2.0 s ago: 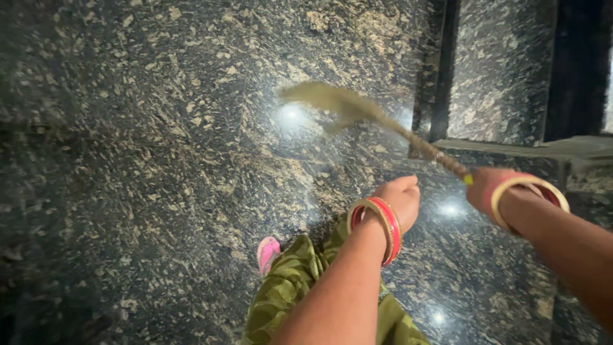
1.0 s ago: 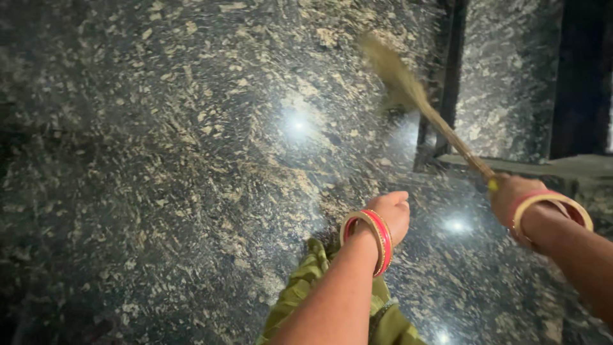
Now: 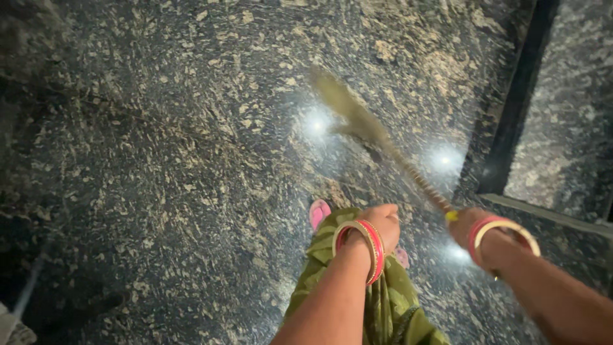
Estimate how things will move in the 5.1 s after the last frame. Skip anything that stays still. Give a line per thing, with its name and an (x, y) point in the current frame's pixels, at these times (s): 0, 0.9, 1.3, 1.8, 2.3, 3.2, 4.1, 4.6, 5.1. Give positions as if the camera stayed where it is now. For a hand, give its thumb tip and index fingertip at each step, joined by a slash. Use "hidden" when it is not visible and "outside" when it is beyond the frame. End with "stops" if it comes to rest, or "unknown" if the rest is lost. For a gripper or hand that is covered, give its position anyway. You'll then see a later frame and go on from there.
grass broom with yellow handle: (396, 155) (297, 194) (383, 147) (219, 170) (199, 183) (125, 166) (184, 55) (120, 93) (165, 64)
left hand: (394, 215)/(396, 207) (320, 236)/(325, 227) (329, 225)/(337, 223) (293, 199)/(303, 213) (261, 207)/(268, 207) (193, 181)/(200, 182) (200, 113)/(202, 119) (173, 126)/(173, 138) (188, 119)/(190, 131)
right hand: (455, 225)/(464, 227) (373, 253)/(378, 250) (404, 209)/(421, 215) (279, 226)/(284, 207) (250, 192)/(268, 175) (224, 139)/(237, 131) (197, 81)/(212, 79) (193, 74)/(209, 73) (180, 60)/(198, 58)

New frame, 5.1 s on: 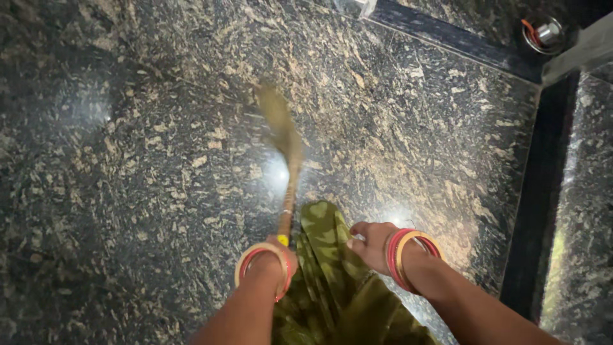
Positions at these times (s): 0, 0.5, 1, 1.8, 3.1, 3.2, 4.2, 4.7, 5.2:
grass broom with yellow handle: (292, 179) (267, 150) (290, 143) (273, 80) (363, 40) (367, 52) (406, 154) (396, 222) (390, 207)
left hand: (293, 256)/(281, 258) (286, 233)/(271, 231) (300, 218)/(292, 220) (290, 151)/(286, 152) (331, 88)/(326, 91) (334, 93)/(328, 96) (383, 195)/(377, 184) (389, 195)/(382, 186) (395, 211)/(387, 203)
right hand: (353, 242)/(355, 231) (363, 231)/(364, 222) (381, 207)/(381, 199) (380, 176)/(382, 173) (360, 141)/(359, 149) (364, 148)/(364, 156) (381, 220)/(378, 219) (375, 294)/(372, 300) (342, 304)/(342, 319)

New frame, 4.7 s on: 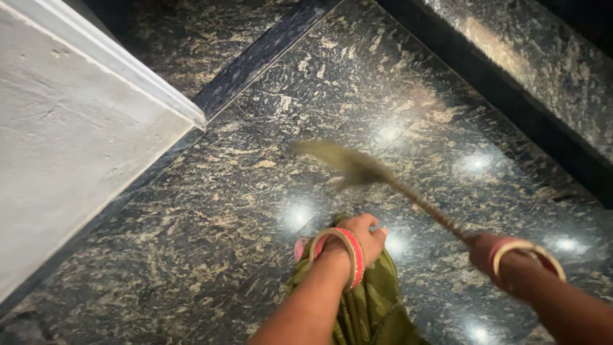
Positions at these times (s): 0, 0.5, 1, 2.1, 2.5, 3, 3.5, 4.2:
grass broom with yellow handle: (410, 194) (394, 199) (461, 209) (411, 261) (428, 230) (460, 333) (514, 236) (464, 180)
left hand: (386, 230)/(373, 222) (403, 231)/(391, 225) (431, 242)/(422, 235) (432, 254)/(429, 254) (426, 246)/(423, 248) (480, 282)/(475, 284) (532, 252)/(520, 254) (479, 194)/(471, 198)
right hand: (474, 251)/(480, 254) (474, 298)/(489, 300) (517, 288)/(512, 289) (403, 326)/(397, 335) (410, 302)/(397, 314) outside (503, 282)/(501, 289) (473, 242)/(467, 246)

